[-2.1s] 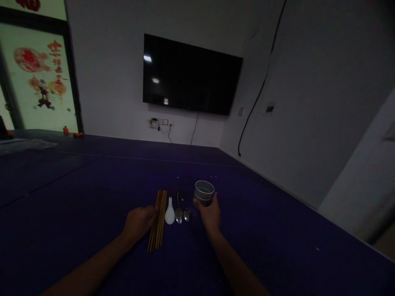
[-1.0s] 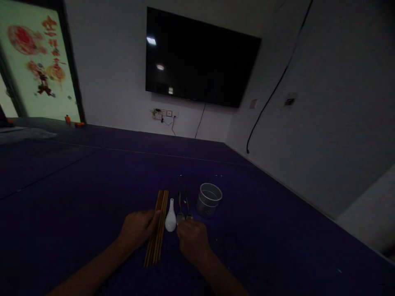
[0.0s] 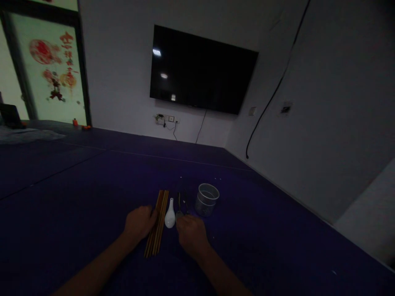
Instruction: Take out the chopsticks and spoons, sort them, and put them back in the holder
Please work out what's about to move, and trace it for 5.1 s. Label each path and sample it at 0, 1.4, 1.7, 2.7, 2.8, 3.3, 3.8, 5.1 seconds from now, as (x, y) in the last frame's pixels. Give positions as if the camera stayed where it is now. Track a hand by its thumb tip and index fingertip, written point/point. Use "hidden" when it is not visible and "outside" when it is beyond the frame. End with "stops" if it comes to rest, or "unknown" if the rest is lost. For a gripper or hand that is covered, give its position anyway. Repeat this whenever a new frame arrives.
right hand: (181, 223)/(178, 230) (184, 218)/(178, 223) (183, 219)/(175, 222) stops

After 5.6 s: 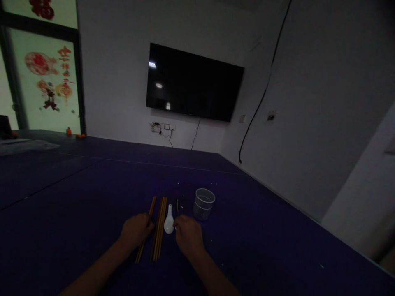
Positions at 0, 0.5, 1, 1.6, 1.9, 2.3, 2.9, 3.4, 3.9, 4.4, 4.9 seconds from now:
bunch of wooden chopsticks: (146, 229) (147, 221) (166, 225) (169, 225) (169, 225) (184, 215) (232, 197) (224, 195) (220, 194) (217, 194) (217, 194)
left hand: (150, 224)/(147, 227) (150, 215)/(147, 222) (164, 228)/(163, 231) (167, 232)/(169, 235) (167, 235)/(169, 240) (163, 228)/(163, 232) (162, 218)/(160, 225) stops
right hand: (180, 226)/(172, 229) (180, 223)/(171, 224) (168, 221)/(165, 227) (170, 217)/(169, 230) (167, 219)/(168, 230) (187, 206)/(184, 216) (224, 195)/(220, 202) (217, 195)/(215, 203) (216, 194)/(214, 200) (212, 195)/(211, 197) (212, 196)/(211, 197)

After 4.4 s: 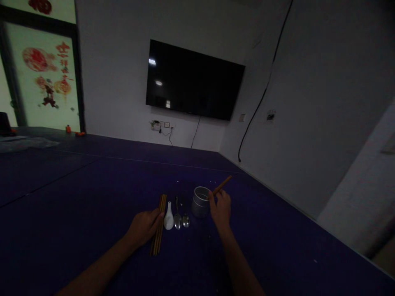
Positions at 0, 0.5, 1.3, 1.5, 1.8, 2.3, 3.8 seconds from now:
left hand: (163, 214)/(159, 222) (163, 215)/(159, 223) (160, 215)/(156, 224) (158, 220)/(152, 229) (159, 221)/(151, 230) (161, 222)/(152, 232) (156, 222)/(149, 230)
right hand: (211, 193)/(210, 194) (211, 193)/(210, 194) (223, 202)/(215, 201) (193, 209)/(191, 220) (179, 215)/(179, 227) stops

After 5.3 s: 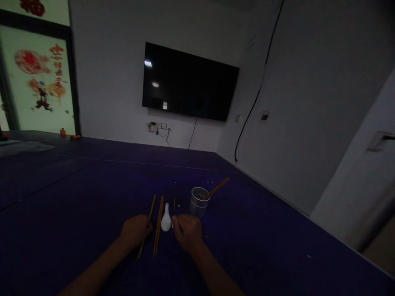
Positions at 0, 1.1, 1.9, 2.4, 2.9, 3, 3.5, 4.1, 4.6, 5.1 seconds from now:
bunch of wooden chopsticks: (214, 191) (214, 191) (214, 191) (214, 191) (212, 186) (213, 187) (215, 190) (200, 185) stops
bunch of wooden chopsticks: (147, 226) (152, 214) (215, 211) (220, 195) (217, 192) (217, 193) (213, 195) (193, 186) stops
left hand: (148, 225)/(146, 231) (153, 217)/(151, 223) (163, 227)/(161, 229) (162, 221)/(160, 223) (161, 222)/(160, 223) (161, 221)/(160, 223) (162, 222)/(160, 223) (161, 222)/(160, 224) (160, 221)/(158, 226) (159, 221)/(156, 227)
right hand: (174, 218)/(175, 230) (173, 217)/(173, 230) (210, 207)/(201, 206) (215, 195)/(209, 197) (211, 194)/(210, 189) (210, 194)/(212, 188) (203, 198)/(212, 196) (211, 200)/(213, 194) (212, 199)/(211, 193) (211, 197)/(207, 192)

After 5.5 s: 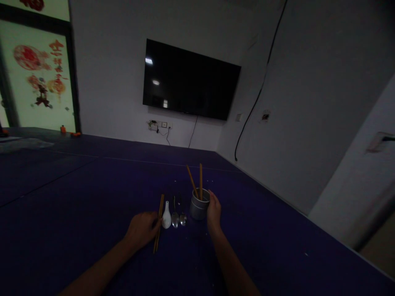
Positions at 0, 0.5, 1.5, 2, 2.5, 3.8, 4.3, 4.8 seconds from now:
bunch of wooden chopsticks: (159, 223) (160, 223) (151, 215) (175, 209) (207, 192) (209, 187) stops
left hand: (160, 219)/(155, 227) (161, 231)/(154, 236) (151, 225)/(149, 230) (170, 223)/(171, 231) (166, 218)/(164, 226) stops
right hand: (212, 195)/(208, 190) (218, 197)/(219, 190) (167, 221)/(171, 231) (172, 210)/(167, 212) (202, 193)/(198, 198) (210, 195)/(206, 187) (210, 196)/(211, 185) unknown

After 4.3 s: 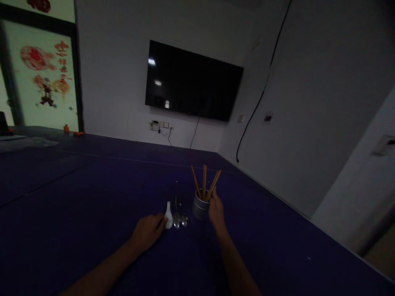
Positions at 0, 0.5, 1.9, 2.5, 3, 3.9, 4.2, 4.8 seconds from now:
white ceramic soup spoon: (169, 217) (169, 217) (170, 217) (165, 216) (164, 211) (183, 215) (182, 214) (177, 205)
left hand: (165, 220)/(163, 227) (164, 218)/(162, 226) (167, 228)/(174, 214) (164, 227)/(171, 216) (162, 225)/(172, 215) (175, 236)/(185, 223) (169, 225)/(176, 211) (160, 214)/(169, 206)

